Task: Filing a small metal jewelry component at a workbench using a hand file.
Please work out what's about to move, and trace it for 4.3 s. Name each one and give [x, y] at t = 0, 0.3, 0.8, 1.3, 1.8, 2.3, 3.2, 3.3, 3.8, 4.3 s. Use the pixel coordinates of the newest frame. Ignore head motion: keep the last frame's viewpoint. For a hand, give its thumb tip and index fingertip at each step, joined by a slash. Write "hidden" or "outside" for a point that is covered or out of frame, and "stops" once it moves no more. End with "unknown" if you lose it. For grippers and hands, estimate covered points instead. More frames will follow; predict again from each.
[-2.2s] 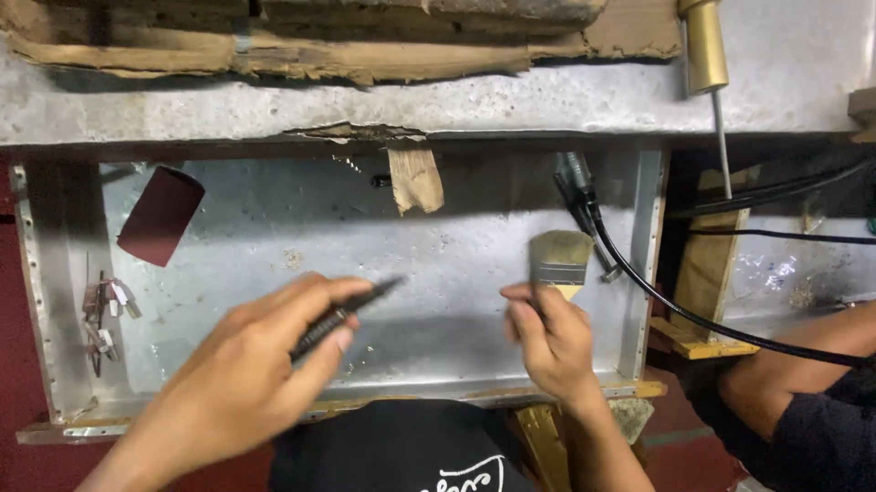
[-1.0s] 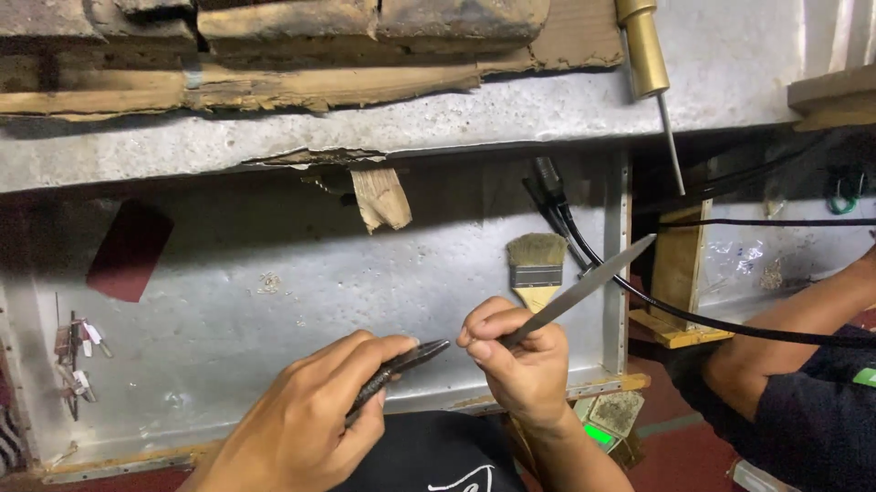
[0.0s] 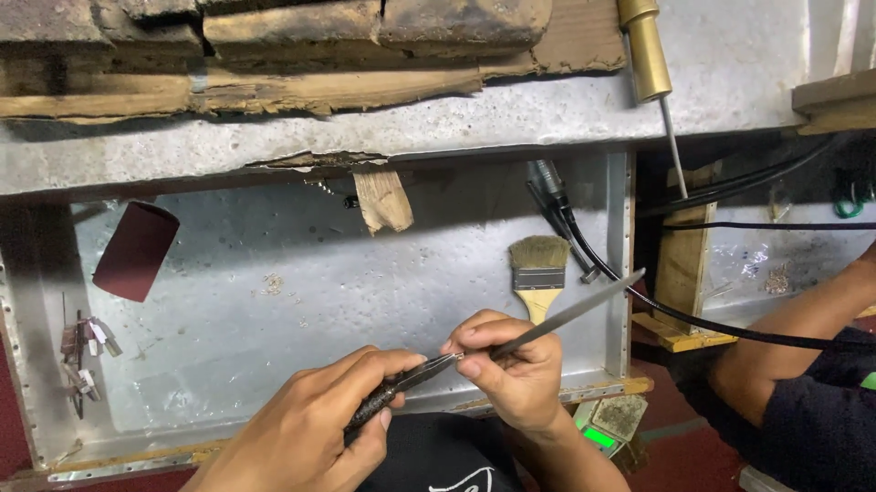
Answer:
dark metal pliers: [389, 391] [392, 387] [388, 395] [386, 399] [387, 399] [389, 397] [390, 396] [390, 396] [390, 398] [359, 297]
flat steel hand file: [564, 316] [558, 311] [548, 310] [548, 306] [557, 308] [556, 309] [548, 302] [548, 302] [541, 304] [470, 265]
tiny metal jewelry component: [458, 357] [461, 356] [458, 357] [456, 356] [458, 358] [459, 358] [457, 356] [457, 356] [457, 361] [436, 319]
left hand: [388, 413]/[424, 365] [384, 410]/[419, 356] [384, 418]/[422, 369] [383, 426]/[422, 373] [381, 423]/[423, 374] [383, 422]/[424, 369] [388, 418]/[423, 367] [386, 421]/[423, 366] [386, 423]/[426, 371] [368, 318]/[376, 253]
right hand: [459, 363]/[461, 340] [462, 357]/[463, 349] [457, 360]/[455, 348] [456, 360]/[454, 349] [458, 361]/[457, 350] [457, 360]/[456, 350] [454, 360]/[456, 348] [454, 360]/[457, 348] [457, 363]/[456, 354] [459, 317]/[447, 278]

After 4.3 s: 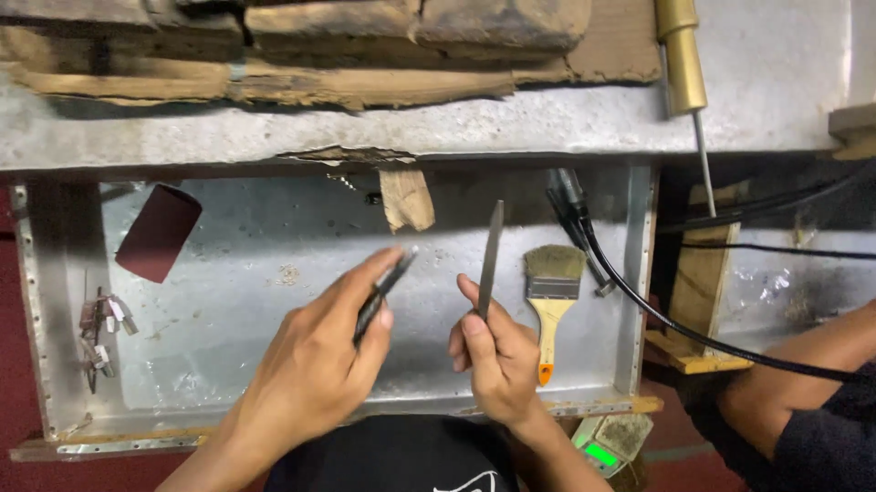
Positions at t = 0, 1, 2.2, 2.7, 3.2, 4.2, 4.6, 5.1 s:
dark metal pliers: [378, 294] [378, 287] [383, 284] [389, 286] [386, 291] [369, 279] [379, 339] [393, 369]
flat steel hand file: [489, 269] [444, 279] [448, 277] [437, 257] [436, 284] [450, 276] [478, 236] [508, 254]
tiny metal jewelry component: [453, 321] [416, 228] [421, 226] [422, 225] [419, 228] [421, 226] [439, 272] [462, 326]
left hand: [385, 315]/[397, 250] [388, 295]/[406, 229] [394, 294]/[410, 228] [399, 294]/[411, 229] [399, 295]/[408, 231] [383, 289]/[410, 227] [391, 352]/[428, 288] [394, 389]/[441, 322]
right hand: [474, 321]/[464, 281] [450, 336]/[457, 295] [456, 333]/[463, 295] [433, 313]/[449, 273] [427, 343]/[445, 305] [462, 333]/[466, 292] [461, 304]/[457, 278] [464, 329]/[461, 318]

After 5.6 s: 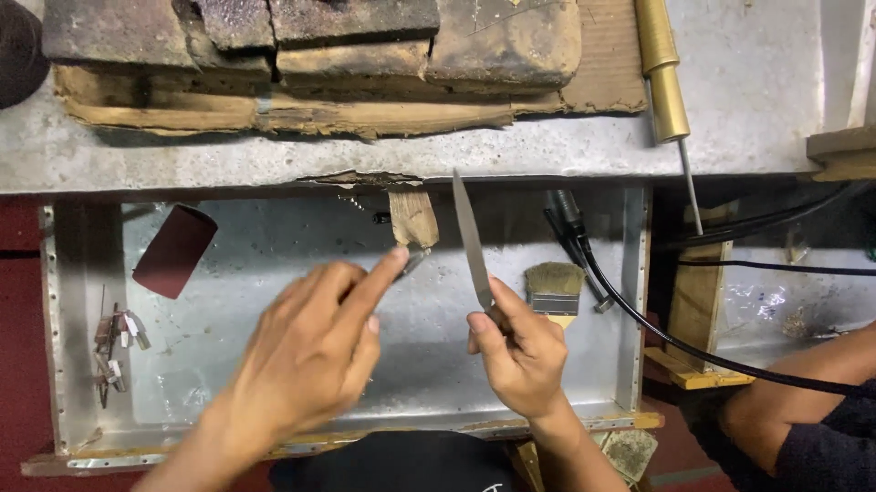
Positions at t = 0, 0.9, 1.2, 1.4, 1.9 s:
dark metal pliers: [383, 284] [369, 258] stops
flat steel hand file: [474, 250] [447, 266] [449, 270] [437, 255] [440, 263]
left hand: [375, 322]/[396, 259] [336, 258]/[415, 223] stops
right hand: [476, 320]/[488, 277] [476, 339]/[474, 296] [479, 347]/[477, 306] [461, 323]/[459, 281] [467, 337]/[466, 295]

